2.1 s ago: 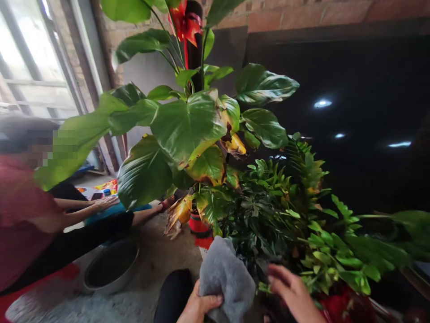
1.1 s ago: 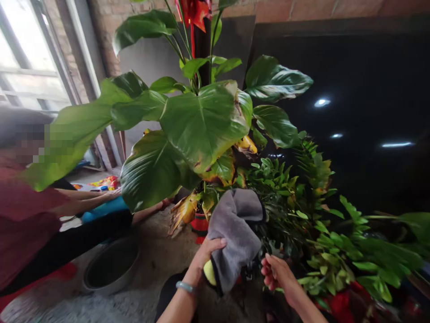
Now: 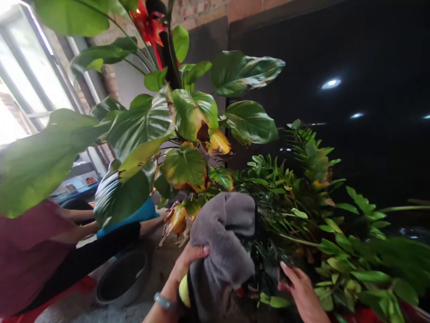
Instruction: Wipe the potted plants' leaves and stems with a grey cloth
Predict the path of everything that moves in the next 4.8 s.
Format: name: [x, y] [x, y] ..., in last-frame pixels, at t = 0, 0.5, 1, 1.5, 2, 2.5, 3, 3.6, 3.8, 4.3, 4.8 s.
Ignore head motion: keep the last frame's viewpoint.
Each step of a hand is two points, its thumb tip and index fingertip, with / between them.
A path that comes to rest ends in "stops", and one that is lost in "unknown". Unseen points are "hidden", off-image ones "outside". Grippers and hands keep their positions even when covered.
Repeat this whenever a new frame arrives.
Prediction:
grey cloth with yellow underside: [220, 249] [248, 269] [247, 268] [212, 259] [209, 271] [220, 279] [214, 289] [230, 283] [249, 253] [267, 240] [266, 249]
left hand: [212, 245]/[216, 229] [237, 271]/[235, 251] [238, 275]/[238, 257] [208, 264]/[206, 252] [204, 275]/[203, 260] [216, 289]/[215, 269] [209, 288]/[213, 271] [225, 292]/[224, 270] [244, 259]/[238, 241] [265, 247]/[256, 231] [262, 253]/[257, 236]
right hand: [280, 263]/[281, 268] [292, 273]/[287, 276] [291, 276]/[284, 282] [290, 276]/[284, 279] [287, 275]/[282, 278] [288, 275]/[284, 278] [285, 275]/[280, 276] [294, 279]/[287, 279] [295, 277]/[285, 276] [296, 279]/[288, 281] [295, 280]/[289, 282]

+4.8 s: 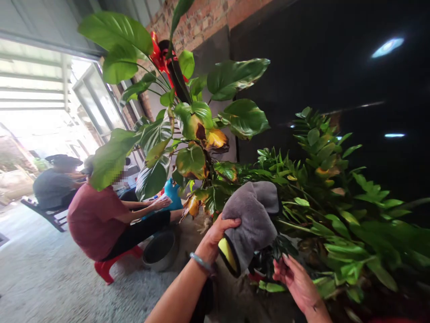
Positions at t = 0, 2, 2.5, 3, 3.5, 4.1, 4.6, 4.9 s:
grey cloth with yellow underside: [249, 223] hidden hidden [260, 289] [247, 286] [248, 290] [244, 277] [212, 207]

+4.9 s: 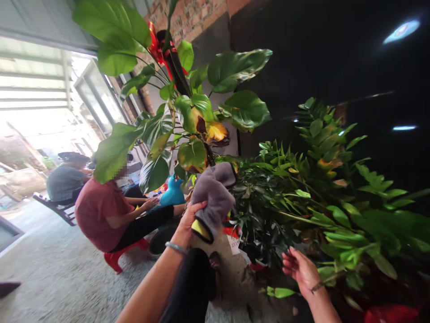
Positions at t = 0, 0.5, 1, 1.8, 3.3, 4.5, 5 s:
grey cloth with yellow underside: [212, 199] [214, 227] [226, 249] [254, 201] [243, 229] [245, 309] [250, 276]
left hand: [212, 207]/[211, 204] [212, 226]/[213, 224] [222, 245]/[224, 237] [251, 212]/[251, 202] [230, 232]/[230, 219] [229, 309]/[234, 302] [245, 273]/[247, 268]
right hand: [285, 247]/[288, 251] [285, 246]/[287, 251] [283, 246]/[287, 251] [281, 245]/[284, 249] [286, 248]/[288, 252] [282, 248]/[286, 251] [260, 283]/[262, 284]

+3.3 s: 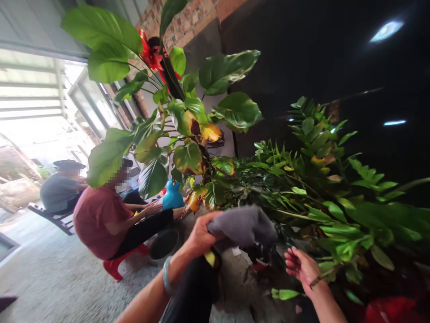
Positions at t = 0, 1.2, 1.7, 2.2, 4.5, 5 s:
grey cloth with yellow underside: [241, 229] [247, 310] [250, 276] [257, 272] [227, 218] [228, 220]
left hand: [228, 233]/[228, 219] [230, 310]/[235, 304] [245, 273]/[248, 268] [249, 279]/[252, 271] [224, 217]/[229, 222] [225, 219]/[231, 225]
right hand: [286, 246]/[288, 250] [281, 246]/[285, 249] [261, 282]/[263, 283] [252, 271]/[263, 269] [222, 219]/[230, 217] [225, 214]/[230, 215]

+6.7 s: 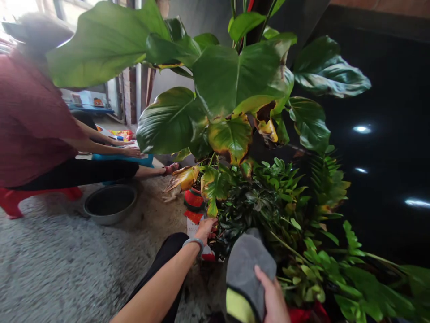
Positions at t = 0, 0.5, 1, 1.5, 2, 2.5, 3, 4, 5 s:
grey cloth with yellow underside: [249, 274] [251, 260] [271, 251] [252, 222] [256, 209] [254, 215] [250, 225] [297, 248] [268, 266]
left hand: [220, 218]/[217, 221] [220, 217]/[219, 215] [223, 211]/[220, 206] [221, 218]/[217, 218] [217, 223]/[213, 222] [217, 224]/[214, 221] [216, 224]/[212, 221] [220, 226]/[216, 223] [218, 227]/[216, 223]
right hand: [262, 260]/[263, 262] [257, 251]/[260, 248] [273, 249]/[276, 249] [250, 233]/[252, 229] [250, 221]/[253, 215] [251, 223]/[253, 219] [248, 231]/[248, 227] [294, 249]/[295, 247] unknown

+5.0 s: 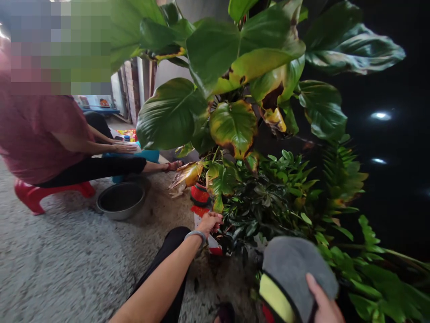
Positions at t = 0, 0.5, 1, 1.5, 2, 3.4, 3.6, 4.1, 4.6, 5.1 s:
grey cloth with yellow underside: [276, 262] [262, 269] [233, 267] [224, 258] [239, 256] [259, 236] [267, 265] [263, 277] [258, 282] [254, 278]
left hand: [224, 222]/[221, 218] [225, 220]/[221, 217] [220, 221]/[218, 216] [219, 224]/[217, 222] [235, 266]/[236, 243] [257, 235]/[254, 228] [272, 256]/[267, 250] [263, 276]/[266, 260] [257, 280]/[263, 265] [252, 276]/[258, 261]

